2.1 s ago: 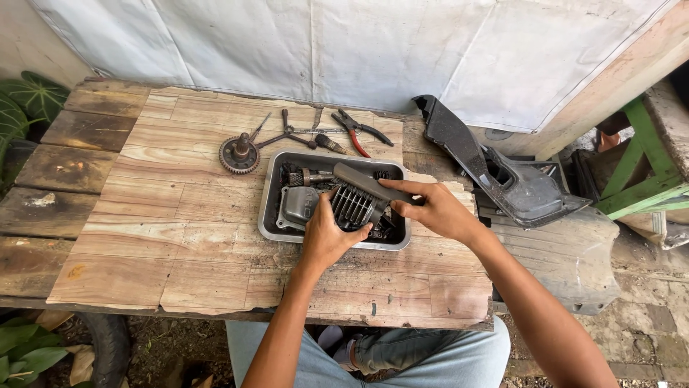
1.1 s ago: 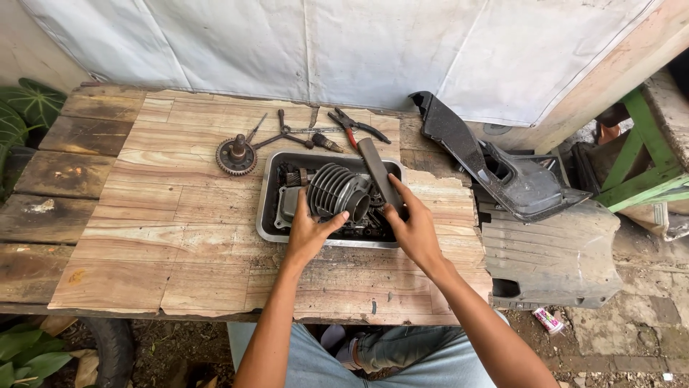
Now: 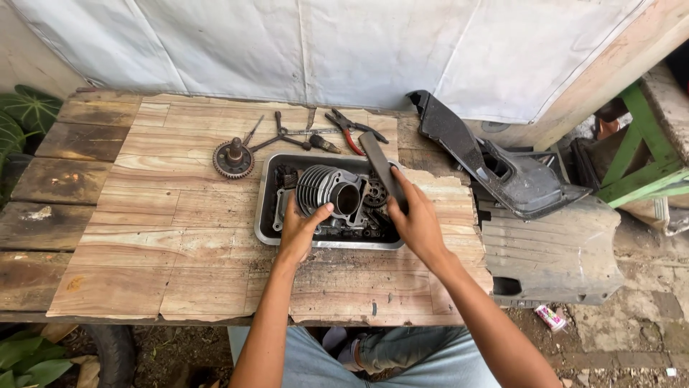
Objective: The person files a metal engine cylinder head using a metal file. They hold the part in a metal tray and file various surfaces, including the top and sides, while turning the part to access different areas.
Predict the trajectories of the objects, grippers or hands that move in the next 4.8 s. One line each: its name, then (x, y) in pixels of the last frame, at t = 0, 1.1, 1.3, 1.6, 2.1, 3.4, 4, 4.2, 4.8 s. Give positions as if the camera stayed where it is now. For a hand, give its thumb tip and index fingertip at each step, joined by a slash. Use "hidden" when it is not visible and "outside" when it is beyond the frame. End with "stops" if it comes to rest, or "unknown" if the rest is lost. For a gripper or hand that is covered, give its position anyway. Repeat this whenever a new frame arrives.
finned metal engine cylinder head: (332, 195) (331, 195) (331, 196) (336, 194) (331, 193) (333, 203) (345, 197) stops
flat metal file: (384, 172) (368, 183) (374, 199) (379, 204) (358, 183) (373, 188) (380, 206) (380, 187) (376, 185)
left hand: (324, 212)/(298, 192) (331, 193)/(294, 175) (327, 193)/(299, 172) (348, 202)/(312, 172) (343, 199)/(306, 173) (333, 204)/(310, 173) (344, 195)/(333, 159) (343, 194)/(331, 161) (352, 201)/(330, 165)
right hand: (386, 198)/(387, 167) (369, 211)/(371, 181) (378, 228)/(377, 197) (385, 231)/(384, 200) (365, 212)/(365, 182) (382, 220)/(382, 186) (379, 239)/(387, 206) (377, 217)/(385, 187) (375, 219)/(385, 187)

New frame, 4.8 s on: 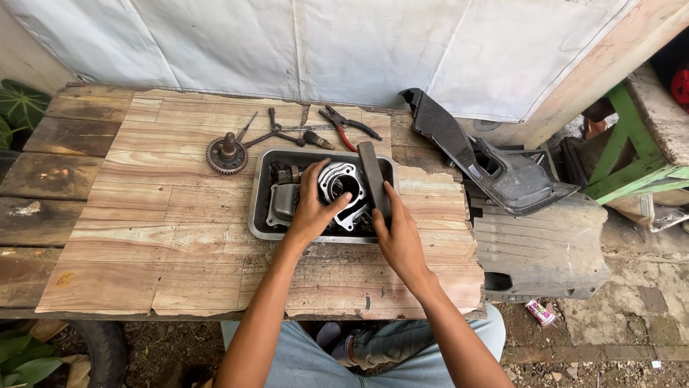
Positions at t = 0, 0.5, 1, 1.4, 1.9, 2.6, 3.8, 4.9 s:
flat metal file: (375, 181) (379, 202) (376, 201) (385, 201) (386, 198) (384, 188) (382, 214) (371, 215)
left hand: (351, 196)/(329, 160) (341, 191)/(325, 161) (338, 190)/(328, 163) (334, 187)/(327, 164) stops
right hand: (373, 214)/(384, 183) (379, 231)/(387, 201) (373, 232)/(382, 201) (380, 233)/(391, 204) (379, 224)/(389, 198) (379, 219)/(390, 191) (380, 247)/(390, 217) (367, 248)/(378, 215)

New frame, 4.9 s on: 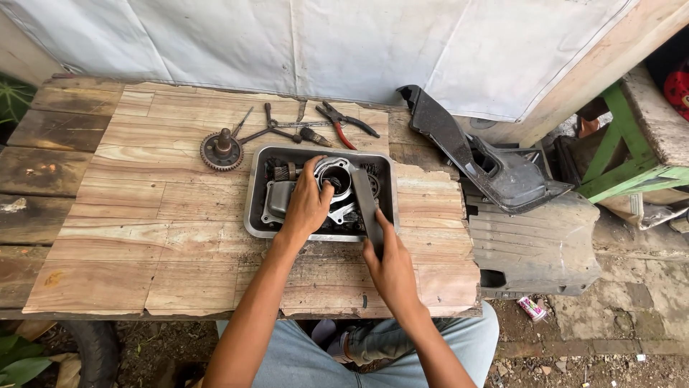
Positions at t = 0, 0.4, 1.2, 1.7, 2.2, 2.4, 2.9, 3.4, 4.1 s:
flat metal file: (368, 210) (366, 177) (371, 201) (370, 190) (368, 184) (372, 211) (366, 196) (367, 194) (366, 188)
right hand: (365, 244)/(375, 210) (363, 208)/(373, 177) (364, 235)/(375, 201) (365, 221)/(374, 191) (366, 216)/(373, 186) (371, 245)/(379, 214) (365, 228)/(374, 195) (365, 224)/(373, 194) (364, 221)/(373, 191)

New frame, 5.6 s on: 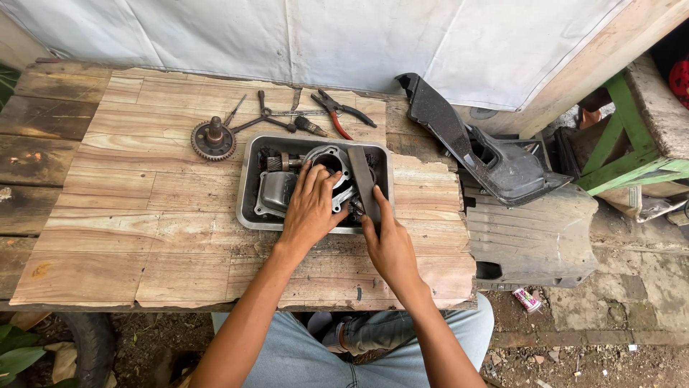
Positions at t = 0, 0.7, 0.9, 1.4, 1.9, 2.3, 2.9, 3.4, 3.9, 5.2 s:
flat metal file: (365, 186) (364, 169) (366, 189) (365, 180) (367, 177) (364, 183) (363, 175) (364, 186) (360, 205) (374, 208)
right hand: (364, 221)/(373, 189) (363, 200)/(369, 169) (366, 222)/(374, 193) (365, 212)/(372, 182) (363, 199)/(375, 174) (355, 207)/(370, 181) (352, 201)/(367, 172) (356, 212)/(369, 185) (348, 234)/(365, 204) (362, 236)/(377, 206)

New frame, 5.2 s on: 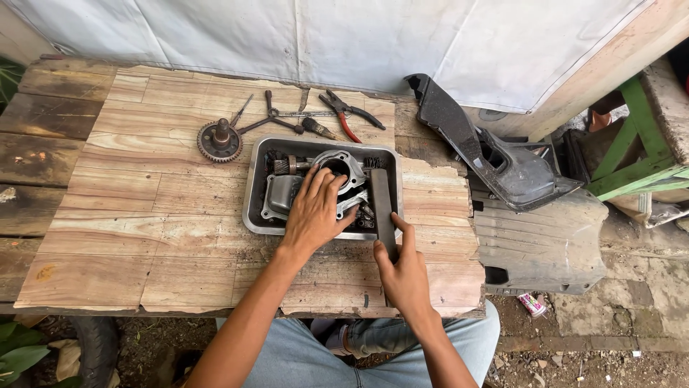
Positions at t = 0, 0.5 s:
flat metal file: (384, 217) (369, 184)
right hand: (372, 246)/(387, 215) (359, 208)/(374, 179)

